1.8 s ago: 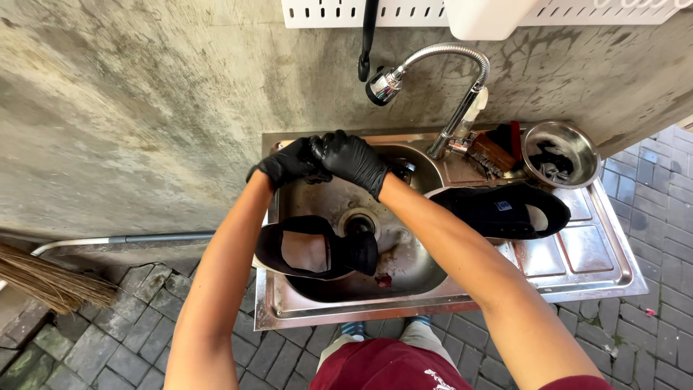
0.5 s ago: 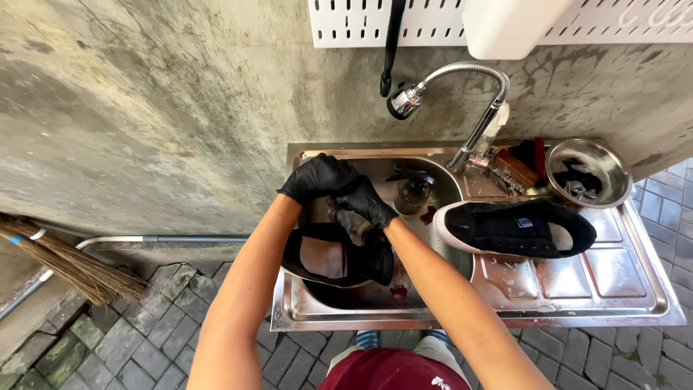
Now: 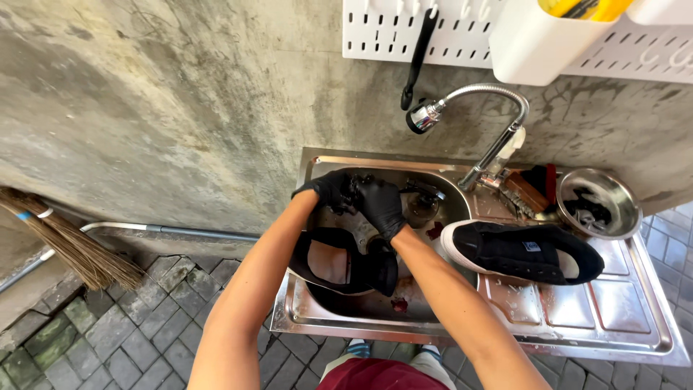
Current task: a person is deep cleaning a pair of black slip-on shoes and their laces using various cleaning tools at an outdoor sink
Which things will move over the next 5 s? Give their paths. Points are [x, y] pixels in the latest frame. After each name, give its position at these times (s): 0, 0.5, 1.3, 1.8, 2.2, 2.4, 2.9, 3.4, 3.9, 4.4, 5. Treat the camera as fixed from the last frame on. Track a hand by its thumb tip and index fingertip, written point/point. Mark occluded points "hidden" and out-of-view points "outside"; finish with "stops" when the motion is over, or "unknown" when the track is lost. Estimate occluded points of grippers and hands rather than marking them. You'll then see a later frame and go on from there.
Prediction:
yellow and grey microfiber cloth: [350, 195] [360, 194] [361, 187] [411, 166] [500, 158] [545, 160] [562, 131] [608, 154] [637, 73] [581, 86] [616, 84]
left hand: [361, 221]/[356, 192] [365, 181]/[356, 183] [354, 174]/[364, 159] [414, 171]/[408, 145] [485, 157]/[471, 127] [579, 168]/[554, 118] [582, 102]/[580, 75] [544, 142]/[587, 156] [614, 82]/[646, 47] [561, 129]/[559, 106] [584, 247]/[584, 238]
right hand: [354, 187]/[358, 187] [348, 192]/[357, 191] [339, 191]/[353, 171] [433, 181]/[438, 154] [557, 149]/[553, 148] [611, 113]/[601, 127] [661, 127]/[648, 137] [660, 153]/[665, 128] outside [658, 67]/[688, 42] [590, 244]/[588, 246]

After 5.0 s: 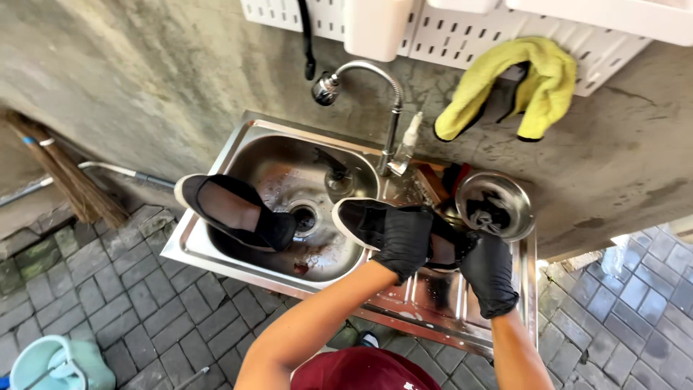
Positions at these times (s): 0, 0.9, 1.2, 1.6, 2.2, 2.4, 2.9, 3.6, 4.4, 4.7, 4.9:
black slip-on shoe: [403, 233] [253, 146] [244, 130] [252, 140] [247, 166] [243, 162] [251, 161] stops
black slip-on shoe: [235, 212] [235, 212] [235, 212] [223, 208] [231, 210] [227, 209] [248, 204] stops
black shoelace: [487, 211] [487, 211] [487, 211] [487, 211] [487, 211] [487, 211] [487, 211] [487, 211] [485, 199] [487, 201] [496, 194]
black shoelace: [487, 211] [487, 211] [487, 211] [487, 211] [487, 211] [487, 211] [487, 211] [487, 211] [485, 199] [487, 201] [496, 194]
left hand: [412, 223]/[415, 215] [234, 213]/[220, 189] [259, 177]/[255, 176] [280, 199]/[278, 201] [297, 207]/[290, 194] [304, 225]/[292, 202] [326, 254]/[333, 236] [385, 262]/[394, 243] [379, 265]/[389, 250] [404, 261]/[414, 247] [464, 235]/[472, 220]
right hand: [460, 238]/[463, 242] [254, 91]/[262, 103] [211, 76]/[222, 77] [204, 84]/[204, 76] [199, 139]/[205, 136] [204, 135]/[202, 130] [284, 193]/[280, 169] [500, 213]/[503, 199] [489, 190]/[478, 178] [482, 202]/[474, 186] [494, 199]/[490, 186]

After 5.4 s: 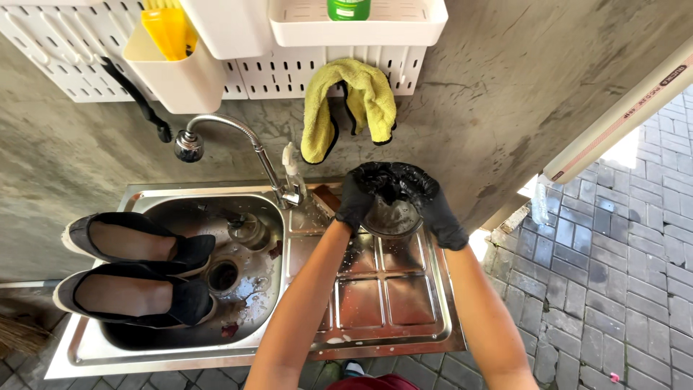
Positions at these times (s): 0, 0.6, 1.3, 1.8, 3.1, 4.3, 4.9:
black shoelace: [390, 184] [386, 174] [389, 194] [391, 191] [386, 196] [384, 168] [389, 177]
black shoelace: [390, 184] [386, 174] [389, 194] [391, 191] [386, 196] [384, 168] [389, 177]
left hand: [388, 173]/[383, 163] [404, 167]/[396, 158] [397, 169]/[385, 158] [403, 177]/[400, 178] [397, 185]/[393, 169] [389, 161]/[383, 148] [387, 160]/[384, 157]
right hand: [395, 179]/[395, 165] [421, 159]/[398, 160] [404, 162]/[382, 165] [401, 163]/[386, 167] [397, 155]/[386, 171] [367, 151]/[371, 142] [413, 163]/[391, 159]

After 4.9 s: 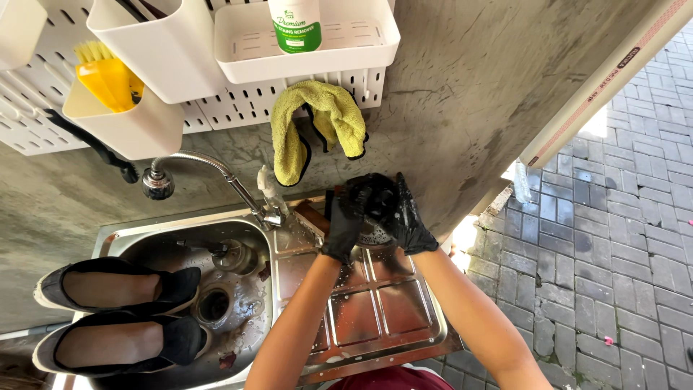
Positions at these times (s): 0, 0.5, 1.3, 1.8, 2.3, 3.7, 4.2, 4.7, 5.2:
black shoelace: [376, 197] [383, 203] [373, 198] hidden hidden [313, 307] [320, 284] [322, 302] [288, 233]
black shoelace: [376, 197] [383, 205] [372, 201] hidden hidden [288, 319] [294, 295] [285, 321] [282, 342]
left hand: [371, 180]/[368, 176] [387, 212]/[383, 186] [376, 181]/[375, 177] [353, 193]/[364, 176] [373, 176]/[376, 181] [307, 291]/[300, 266] [288, 277]/[297, 278] [274, 270]/[285, 267] [213, 217]/[212, 215]
right hand: [398, 178]/[375, 176] [403, 168]/[379, 168] [380, 176]/[361, 177] [360, 166]/[347, 167] [356, 169]/[346, 170] [364, 274]/[362, 272] [351, 280]/[353, 271] [377, 284]/[381, 275] [376, 252]/[372, 248]

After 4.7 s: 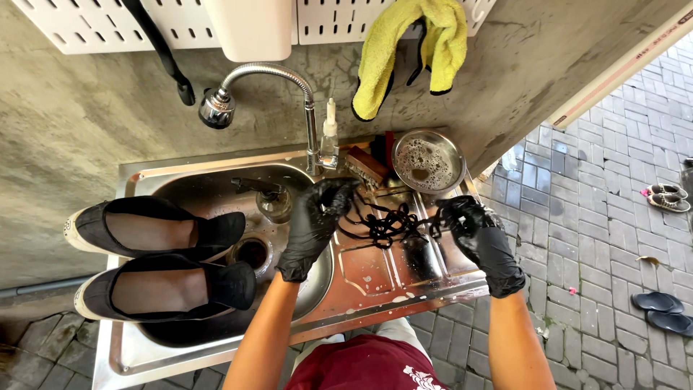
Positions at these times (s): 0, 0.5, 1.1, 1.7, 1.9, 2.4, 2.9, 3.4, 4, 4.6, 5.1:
black shoelace: [388, 223] [360, 152] [372, 166] [348, 171] [349, 168] [411, 143] [385, 179] [345, 175] [383, 186] [395, 196] [396, 236]
black shoelace: [384, 226] [405, 238] stops
left hand: [350, 187]/[357, 186] [286, 128]/[282, 127] [237, 169]/[238, 159] [192, 174]/[186, 162] [206, 183]/[202, 176] [370, 166]/[378, 171] [409, 147]/[412, 164] [347, 124]/[344, 137] [411, 202]/[400, 177] [399, 177]/[400, 180] [387, 239]/[382, 235]
right hand: [436, 209]/[438, 201] [444, 174]/[437, 172] [471, 155]/[469, 158] [481, 163]/[480, 165] [491, 158]/[490, 161] [453, 119]/[452, 113] [384, 181]/[368, 180] [368, 189]/[364, 186] [393, 174]/[391, 181] [390, 188]/[380, 179] [415, 243]/[411, 241]

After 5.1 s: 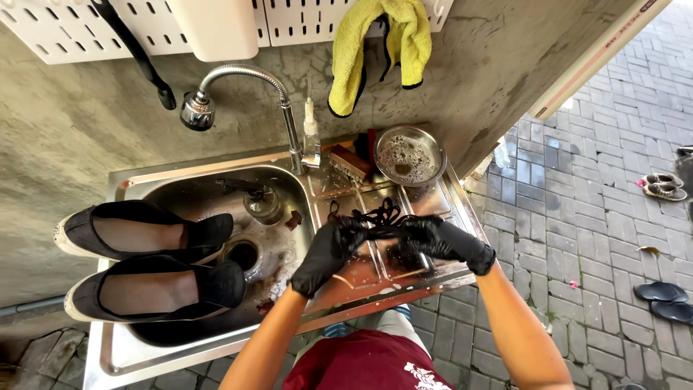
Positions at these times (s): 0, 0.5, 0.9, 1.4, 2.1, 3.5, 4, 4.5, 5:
black shoelace: [379, 231] [393, 253] stops
black shoelace: [379, 214] [381, 212] [412, 177] [519, 97] [614, 8] [538, 135] [468, 142] [485, 159] [480, 164]
left hand: [371, 234]/[366, 231] [377, 211]/[373, 195] [385, 161]/[386, 155] [323, 143]/[334, 142] [472, 35]/[477, 57] [423, 122]/[422, 144] [386, 95]/[391, 106] [367, 169]/[352, 147] [412, 162]/[408, 152]
right hand: [396, 235]/[393, 234] [386, 223]/[392, 203] [428, 139]/[427, 136] [558, 80]/[556, 90] [507, 16]/[498, 4] [432, 114]/[420, 121] [385, 175]/[374, 146] [395, 178]/[383, 173] [410, 176]/[404, 160]

